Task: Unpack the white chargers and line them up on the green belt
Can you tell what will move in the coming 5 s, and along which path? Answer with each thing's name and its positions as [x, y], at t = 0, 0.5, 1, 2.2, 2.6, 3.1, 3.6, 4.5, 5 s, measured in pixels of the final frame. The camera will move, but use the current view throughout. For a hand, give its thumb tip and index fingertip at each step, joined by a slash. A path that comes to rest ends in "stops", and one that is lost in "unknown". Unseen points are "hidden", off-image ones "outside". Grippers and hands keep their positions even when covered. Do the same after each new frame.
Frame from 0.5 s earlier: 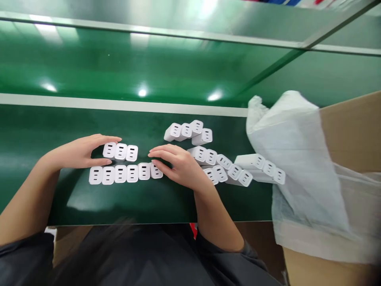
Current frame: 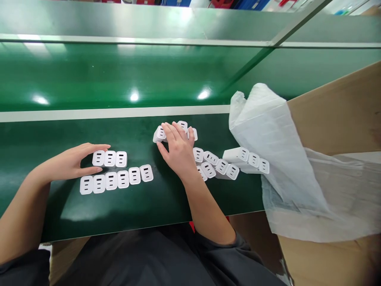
bunch of three white chargers: [110, 159] [110, 159] [110, 159] [110, 159] [110, 159] [110, 159] [110, 160] [49, 163] outside
single white charger: [160, 133] [155, 142] [153, 142] [152, 143] [151, 144] [154, 143] [159, 139] stops
left hand: [101, 170]/[109, 147] [101, 169]/[108, 147] [101, 170]/[109, 148] [102, 170]/[109, 147] [103, 170]/[110, 148] [102, 170]/[109, 147] [109, 170]/[115, 150] [9, 151]/[48, 144] outside/[4, 267]
right hand: [162, 140]/[160, 125] [156, 144]/[153, 133] [153, 149]/[148, 144] [155, 151]/[152, 142] [154, 150]/[150, 140] [156, 148]/[151, 138] [140, 176]/[134, 160] [134, 175]/[128, 162] [89, 253]/[61, 259]

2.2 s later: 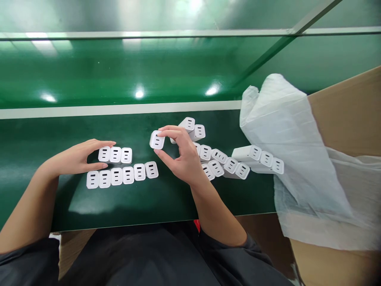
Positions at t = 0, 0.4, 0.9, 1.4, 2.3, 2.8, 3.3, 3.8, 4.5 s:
bunch of three white chargers: [115, 155] [115, 155] [115, 155] [115, 156] [56, 158] [24, 274] outside outside outside
single white charger: [157, 140] [156, 141] [160, 139] [164, 135] stops
left hand: [108, 166]/[114, 144] [108, 166]/[115, 144] [108, 165]/[114, 144] [114, 166]/[120, 147] [20, 145]/[56, 139] outside/[19, 252] outside outside outside
right hand: [161, 147]/[159, 138] [160, 147]/[156, 136] [162, 145]/[156, 134] [145, 173]/[139, 157] [139, 171]/[133, 159] [95, 245]/[70, 249] outside outside outside

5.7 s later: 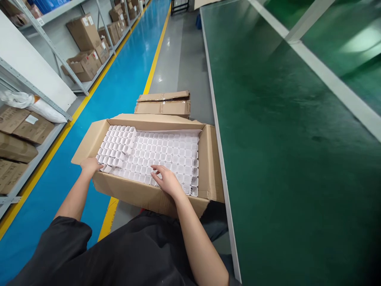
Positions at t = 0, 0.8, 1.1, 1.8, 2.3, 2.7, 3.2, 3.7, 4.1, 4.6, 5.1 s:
bunch of three white chargers: outside outside outside [226, 213] [175, 161] [150, 167] [117, 168] [108, 168] hidden hidden hidden
right hand: [152, 173]/[150, 168] [194, 229]/[189, 214] outside [253, 248]/[284, 241] [176, 171]/[178, 159] [161, 173]/[162, 161] [168, 175]/[167, 165] [169, 176]/[167, 167] [169, 176]/[167, 168] [178, 180]/[173, 174] unknown

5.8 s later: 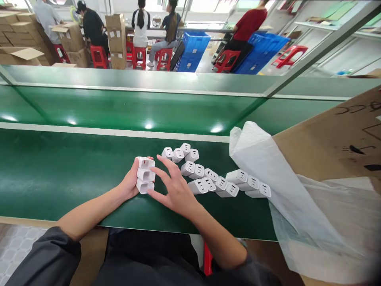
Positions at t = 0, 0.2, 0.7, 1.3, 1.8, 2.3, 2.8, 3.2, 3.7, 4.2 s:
bunch of three white chargers: [146, 176] [148, 177] [151, 182] [159, 174] [163, 175] [156, 178] [157, 177] [157, 177] [156, 175] [148, 180]
left hand: [138, 156]/[152, 159] [141, 158]/[152, 159] [143, 162]/[145, 153] [139, 157]/[145, 154] [140, 159]/[146, 154] [152, 172]/[156, 165] [154, 171]/[155, 171] [154, 172]/[154, 171] [148, 170]/[153, 161] [152, 184]/[153, 172]
right hand: [152, 189]/[149, 173] [152, 180]/[147, 170] [154, 185]/[150, 175] [161, 173]/[155, 164] [173, 167]/[151, 165] [168, 170]/[148, 173] [166, 170]/[148, 178] [165, 170]/[148, 176] [161, 171]/[148, 172] [150, 187]/[148, 174]

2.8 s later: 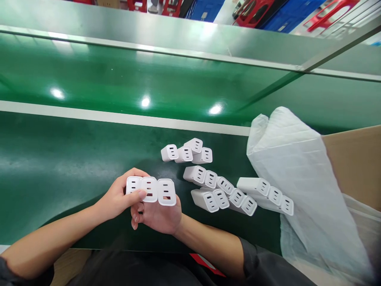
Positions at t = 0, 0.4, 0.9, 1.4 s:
bunch of three white chargers: [150, 190] [150, 190] [148, 190] [137, 192]
left hand: [146, 190]/[148, 182] [145, 190]/[147, 180] [136, 189]/[145, 171] [141, 205]/[144, 185]
right hand: [165, 186]/[136, 194] [163, 186]/[136, 192] [156, 190]/[137, 184] [140, 204]/[138, 185]

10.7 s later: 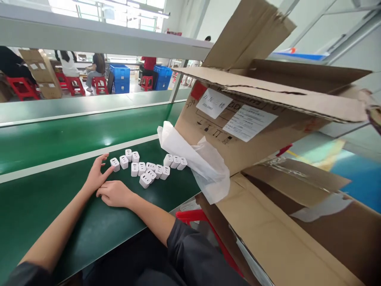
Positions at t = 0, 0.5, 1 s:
left hand: [113, 166]/[110, 154] [128, 164]/[126, 151] [123, 162]/[123, 150]
right hand: [101, 194]/[98, 198] [135, 157]/[128, 147] [132, 158]/[124, 152]

